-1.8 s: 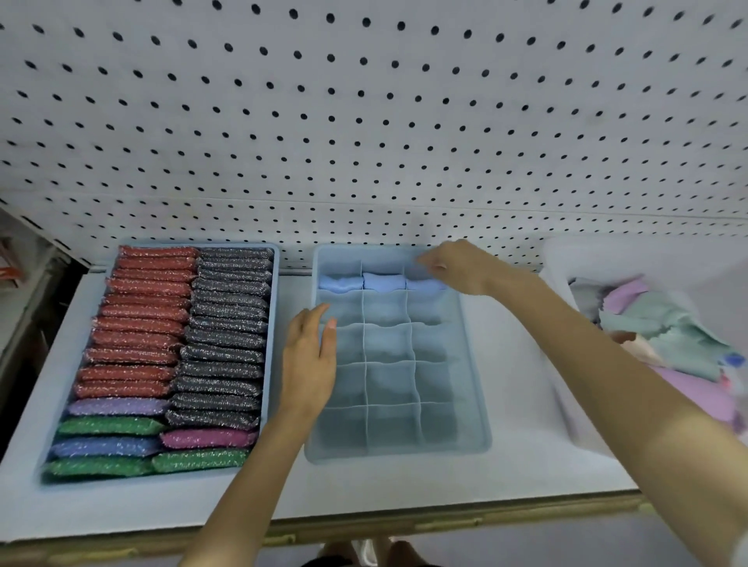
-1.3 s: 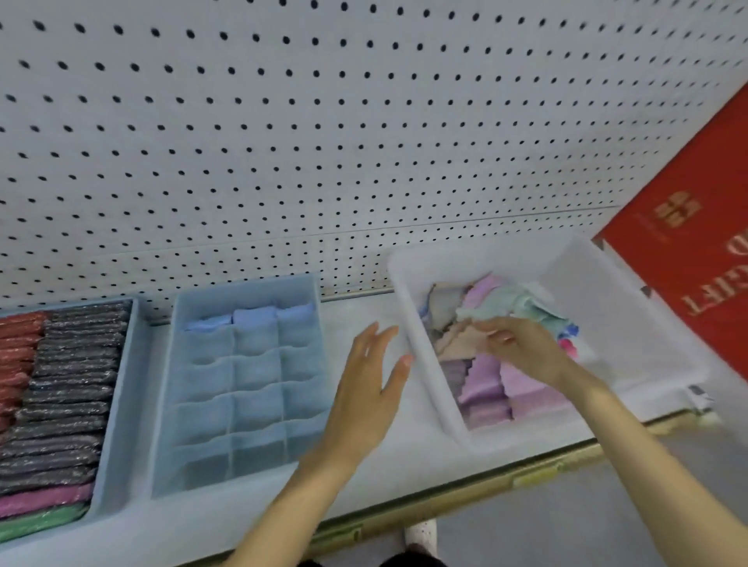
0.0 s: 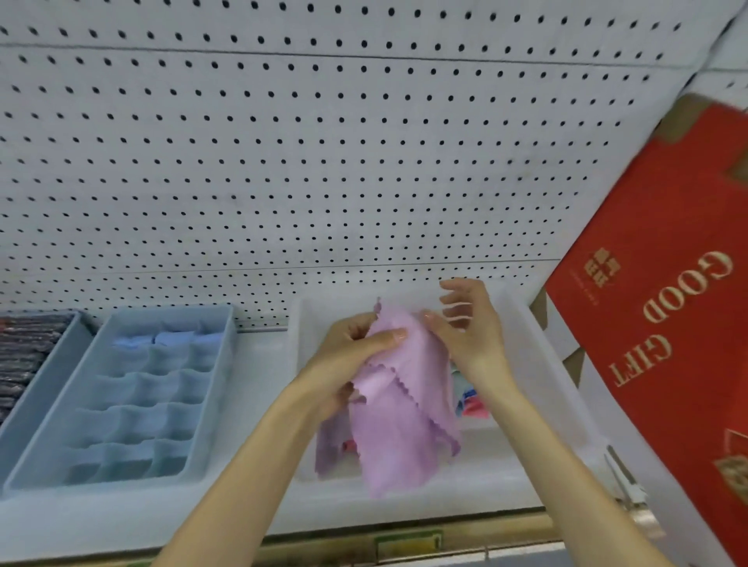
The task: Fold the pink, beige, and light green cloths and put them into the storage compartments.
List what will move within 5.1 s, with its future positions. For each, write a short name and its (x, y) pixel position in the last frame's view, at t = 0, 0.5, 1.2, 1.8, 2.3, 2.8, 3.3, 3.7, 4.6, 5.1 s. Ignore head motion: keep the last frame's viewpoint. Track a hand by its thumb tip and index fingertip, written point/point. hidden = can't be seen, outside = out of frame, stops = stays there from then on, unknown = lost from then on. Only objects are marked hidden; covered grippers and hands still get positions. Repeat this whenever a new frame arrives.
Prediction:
pink cloth: (400, 403) (383, 370) (401, 306) (335, 294) (286, 309) (379, 309) (377, 340) (397, 293) (413, 297) (422, 323)
left hand: (409, 340)/(406, 337) (385, 266)/(416, 305) (320, 293)/(314, 289) (268, 261)/(265, 257) (307, 250)/(283, 223) (408, 236)/(381, 204) (412, 230)/(421, 217) (405, 306)/(399, 270) (392, 262)/(371, 211) (393, 283)/(392, 259)
right hand: (424, 310)/(437, 289) (409, 310)/(408, 306) (494, 234)/(481, 247) (554, 271)/(526, 270) (464, 217)/(457, 226) (385, 211)/(373, 173) (382, 244)/(390, 239) (439, 195)/(447, 204) (471, 219)/(503, 211) (477, 235)/(487, 231)

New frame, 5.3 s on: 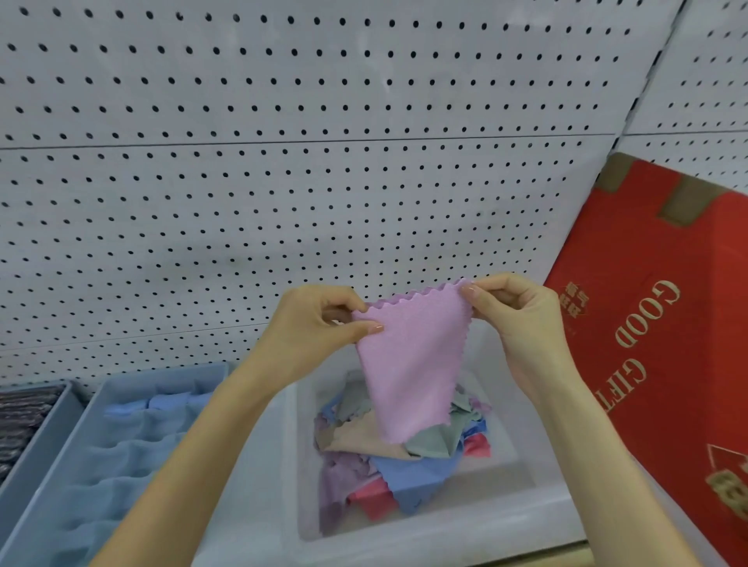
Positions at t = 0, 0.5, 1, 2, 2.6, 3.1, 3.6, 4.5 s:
pink cloth: (413, 360) (410, 376) (410, 371) (392, 418) (398, 389) (394, 346) (398, 345) (391, 414)
left hand: (380, 330)/(370, 325) (376, 316)/(360, 292) (373, 318)/(370, 324) (394, 315)/(403, 317) (384, 314)/(395, 313) (346, 279)/(347, 282) (349, 260)/(366, 231) (336, 362)/(401, 359)
right hand: (461, 290)/(464, 287) (461, 296)/(473, 275) (443, 305)/(445, 301) (408, 314)/(425, 307) (402, 313)/(409, 304) (460, 283)/(468, 280) (430, 272)/(433, 237) (406, 315)/(402, 289)

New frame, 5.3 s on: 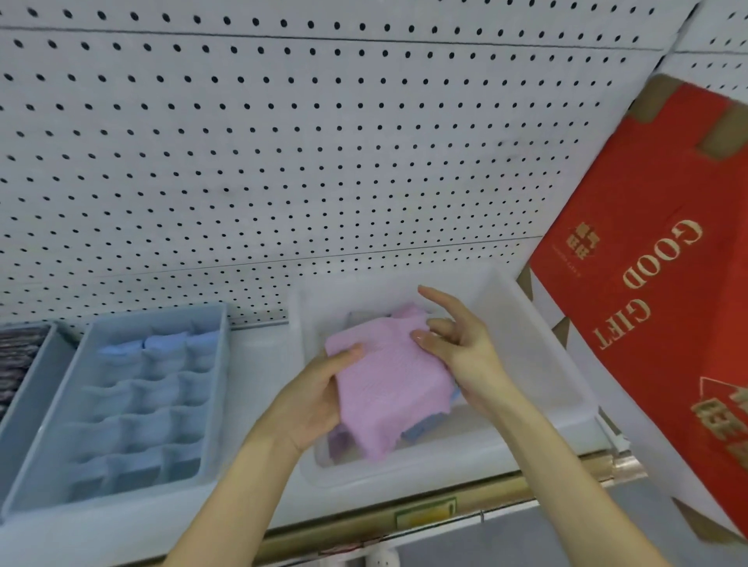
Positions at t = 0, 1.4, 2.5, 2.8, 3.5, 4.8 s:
pink cloth: (388, 380) (401, 308) (372, 359) (380, 353) (377, 342) (438, 311)
left hand: (367, 348)/(398, 343) (418, 243)/(386, 241) (312, 362)/(310, 353) (303, 367)/(310, 358) (315, 354)/(291, 340) (465, 339)/(461, 320)
right hand: (413, 337)/(415, 290) (437, 351)/(421, 339) (432, 333)/(427, 331) (448, 333)/(441, 328) (453, 329)/(461, 312) (441, 209)/(434, 189)

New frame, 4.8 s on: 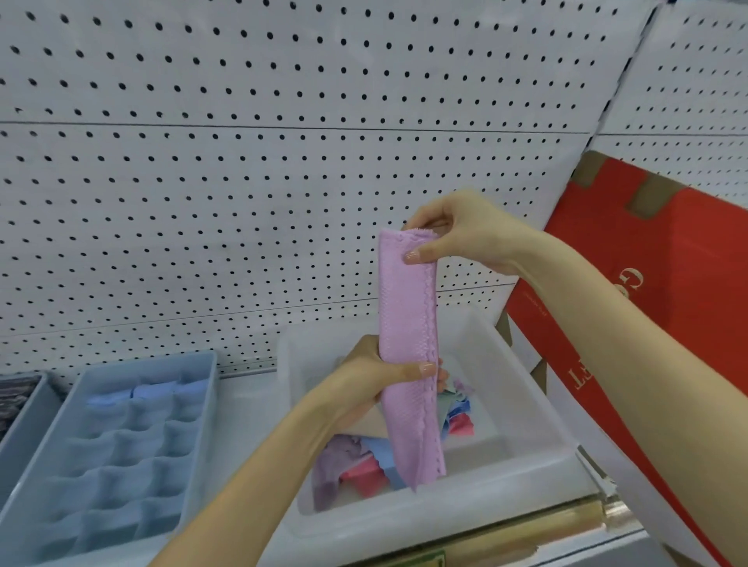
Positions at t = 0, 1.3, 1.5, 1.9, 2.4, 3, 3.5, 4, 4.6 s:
pink cloth: (410, 351) (390, 402) (384, 392) (389, 369) (377, 352) (366, 373) (365, 360) (375, 360) (377, 396)
left hand: (435, 376)/(433, 359) (368, 371)/(388, 376) (367, 366)/(386, 368) (378, 345)/(383, 345) (355, 324)/(364, 322) (361, 373)/(359, 356) (361, 392)/(365, 357) (370, 377)/(364, 359) (368, 406)/(371, 374)
right hand: (409, 262)/(403, 245) (417, 427)/(404, 429) (411, 423)/(399, 422) (403, 420)/(390, 408) (389, 386)/(387, 386) (387, 436)/(373, 390) (375, 377)/(376, 378) (384, 366)/(394, 386) (378, 408)/(375, 374)

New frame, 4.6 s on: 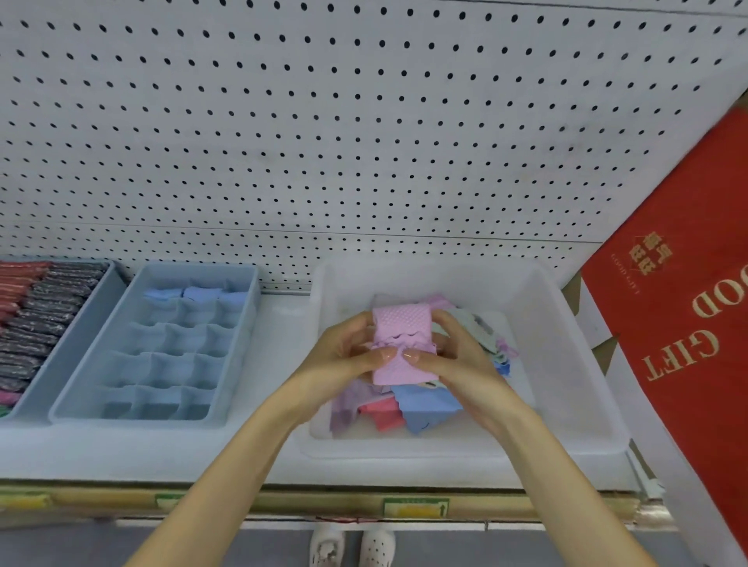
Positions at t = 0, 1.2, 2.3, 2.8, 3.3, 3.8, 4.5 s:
pink cloth: (403, 344) (79, 357) (139, 317) stops
beige cloth: (382, 363) (382, 363) (382, 363) (382, 363) (382, 363) (371, 352) (446, 323)
left hand: (392, 352)/(401, 318) (75, 370)/(69, 335) (92, 350)/(111, 329) (78, 336)/(104, 318) (322, 359)/(330, 324) (342, 354)/(340, 324) (411, 274)/(408, 276)
right hand: (402, 357)/(406, 319) (68, 365)/(81, 357) (144, 315)/(146, 321) (179, 299)/(177, 297) (403, 360)/(399, 349) (380, 356)/(398, 368) (502, 246)/(501, 226)

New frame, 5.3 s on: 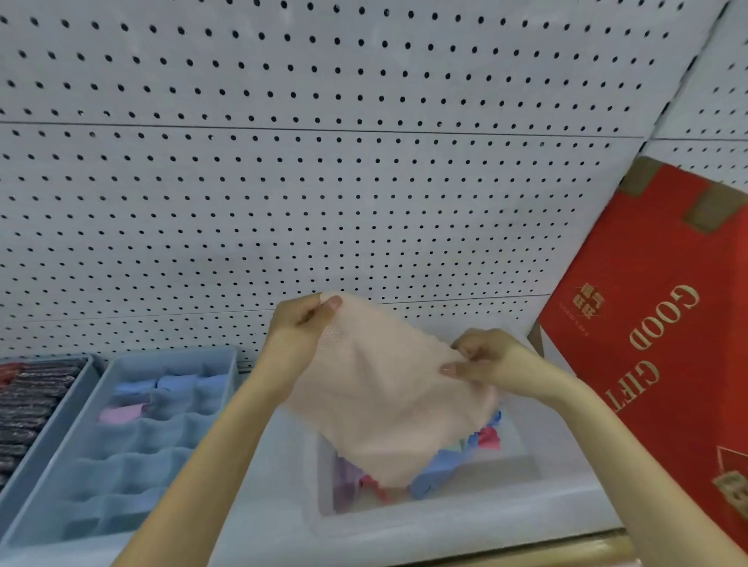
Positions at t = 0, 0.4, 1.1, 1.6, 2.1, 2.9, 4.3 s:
beige cloth: (386, 392) (408, 370) (418, 394) (436, 376) (347, 389) (368, 429) (430, 350)
left hand: (337, 294)/(329, 326) (388, 317)/(406, 328) (390, 328)/(407, 344) (381, 357)/(372, 371) (366, 312)/(371, 314) (372, 348)/(352, 373) (359, 285)/(362, 299)
right hand: (441, 373)/(481, 370) (421, 336)/(419, 327) (414, 339)/(419, 337) (511, 285)/(505, 292) (495, 330)/(489, 309) (408, 365)/(421, 392) (512, 301)/(510, 314)

